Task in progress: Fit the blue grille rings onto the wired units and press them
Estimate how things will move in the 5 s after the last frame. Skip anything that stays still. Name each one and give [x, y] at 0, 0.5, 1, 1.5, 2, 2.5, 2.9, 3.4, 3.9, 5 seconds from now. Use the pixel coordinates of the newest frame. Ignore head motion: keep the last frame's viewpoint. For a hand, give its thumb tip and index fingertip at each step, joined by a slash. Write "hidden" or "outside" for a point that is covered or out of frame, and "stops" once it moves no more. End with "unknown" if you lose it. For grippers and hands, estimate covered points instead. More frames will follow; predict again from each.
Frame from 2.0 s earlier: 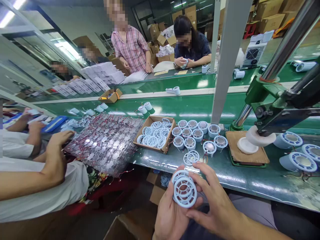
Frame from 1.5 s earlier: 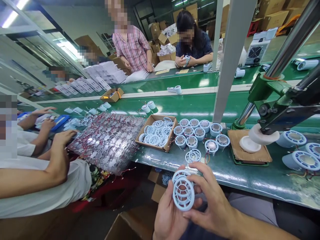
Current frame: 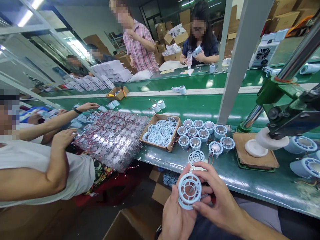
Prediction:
blue grille ring: [190, 188] [193, 193] [193, 193] [194, 193] [197, 199] [194, 204] [196, 197] [194, 188] [195, 158] hidden
blue grille ring: [187, 196] [191, 199] [191, 201] [192, 202] [193, 205] [194, 208] [196, 202] [192, 193] [179, 184] [219, 175]
left hand: [175, 181]/[188, 168] [179, 184]/[191, 171] [178, 184]/[192, 170] [176, 187]/[186, 170] [183, 202]/[195, 175] [181, 187]/[200, 186] [182, 185]/[194, 183] [184, 182]/[193, 172] [167, 175]/[178, 168] unknown
right hand: [195, 202]/[190, 176] [194, 212]/[198, 174] [193, 214]/[193, 178] [201, 215]/[190, 179] [200, 221]/[196, 185] [205, 237]/[198, 193] [206, 193]/[198, 184] [194, 206]/[192, 176] [196, 164]/[198, 152] [220, 173]/[215, 169]

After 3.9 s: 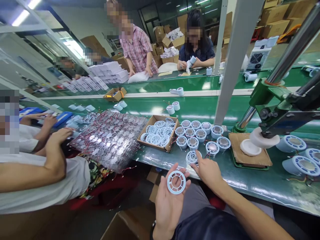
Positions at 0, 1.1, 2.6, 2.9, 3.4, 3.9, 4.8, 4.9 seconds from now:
blue grille ring: [176, 182] [215, 173] [212, 177] [211, 177] [189, 176] [202, 191] [213, 191] [211, 189]
stack of blue grille rings: hidden hidden [166, 139] [154, 130] [173, 156] [190, 179] [200, 204] [198, 198]
right hand: [193, 163]/[196, 151] [216, 171]/[212, 168] [213, 175]/[207, 172] [212, 176]/[207, 173] [188, 172]/[178, 159] [203, 189]/[186, 174] [211, 189]/[203, 186] [210, 188]/[202, 180]

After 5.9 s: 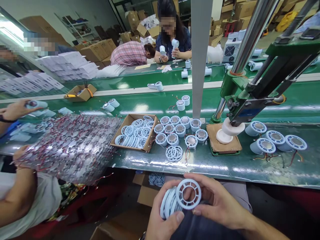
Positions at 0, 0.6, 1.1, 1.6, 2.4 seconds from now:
blue grille ring: [189, 194] [188, 204] [187, 207] [186, 208] [183, 200]
stack of blue grille rings: [171, 203] [170, 213] [169, 215] [169, 213] [168, 205]
left hand: [181, 212]/[176, 184] [183, 228]/[177, 192] [183, 233]/[177, 191] [183, 234]/[177, 189] [175, 218]/[176, 185]
right hand: [192, 216]/[183, 178] [198, 234]/[181, 183] [199, 236]/[179, 186] [200, 231]/[176, 188] [195, 221]/[173, 185]

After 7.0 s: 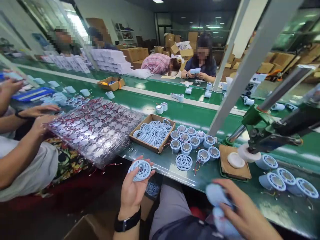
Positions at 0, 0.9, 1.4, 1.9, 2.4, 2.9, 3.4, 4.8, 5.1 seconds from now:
stack of blue grille rings: [140, 170] [155, 177] [174, 186] [201, 188] [203, 185] [122, 181] [182, 186] [192, 192] [192, 199]
blue wired fan unit: [217, 195] [166, 151] stops
blue wired fan unit: [225, 222] [170, 162] stops
blue grille ring: hidden hidden hidden [204, 190] [205, 187] [157, 180] hidden hidden hidden
left hand: [139, 166]/[142, 159] [157, 172]/[157, 166] [170, 180]/[176, 171] [198, 177]/[207, 172] [194, 173]/[203, 169] [107, 177]/[122, 164] [175, 176]/[185, 173] [183, 178]/[199, 179] [181, 184]/[201, 182]
right hand: [206, 192]/[198, 176] [185, 171]/[180, 160] [195, 192]/[190, 181] [200, 205]/[205, 177] [205, 201]/[209, 176] [165, 199]/[159, 183] [188, 201]/[187, 172] [192, 209]/[197, 173] [191, 218]/[199, 180]

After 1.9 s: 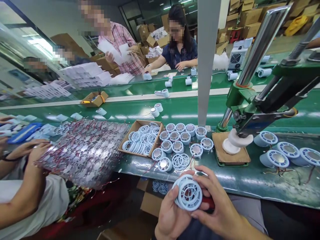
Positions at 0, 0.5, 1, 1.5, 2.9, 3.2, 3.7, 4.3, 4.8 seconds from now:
stack of blue grille rings: [188, 193] [189, 189] [104, 206] [168, 194] [176, 202] [176, 211] [171, 218] [177, 200] [160, 195]
blue grille ring: [190, 195] [192, 191] [152, 189] hidden hidden hidden hidden hidden hidden
left hand: [180, 183]/[191, 173] [177, 179]/[188, 170] [83, 209]/[101, 189] [159, 186]/[170, 179] [166, 187]/[183, 184] [162, 196]/[186, 186] [155, 222]/[180, 191] [163, 189]/[180, 182] [154, 185]/[162, 179]
right hand: [193, 208]/[191, 179] [195, 204]/[194, 178] [163, 205]/[154, 191] [180, 207]/[172, 178] [182, 217]/[179, 179] [180, 228]/[178, 188] [181, 224]/[179, 193] [179, 212]/[171, 182] [186, 176]/[188, 160]

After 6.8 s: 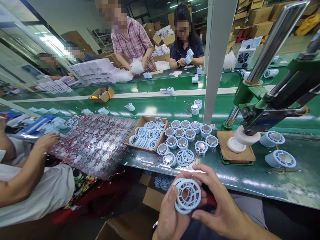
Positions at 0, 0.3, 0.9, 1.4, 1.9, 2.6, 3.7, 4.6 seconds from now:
stack of blue grille rings: [186, 196] [187, 196] [118, 195] [155, 192] [187, 189] [188, 192] [186, 195] [187, 199]
blue grille ring: [189, 194] [189, 194] [167, 214] hidden hidden hidden hidden hidden
blue grille ring: hidden hidden hidden hidden [187, 189] [189, 192] [220, 166] [214, 174]
left hand: [175, 184]/[188, 176] [175, 184]/[188, 177] [103, 190]/[120, 178] [145, 182]/[158, 174] [174, 173]/[192, 169] [176, 174]/[194, 169] [171, 176]/[194, 170] [175, 182]/[196, 179]
right hand: [192, 213]/[190, 175] [191, 212]/[186, 177] [170, 229]/[164, 199] [181, 202]/[175, 189] [192, 200]/[189, 176] [187, 209]/[190, 177] [216, 176]/[221, 155] [210, 188]/[215, 163]

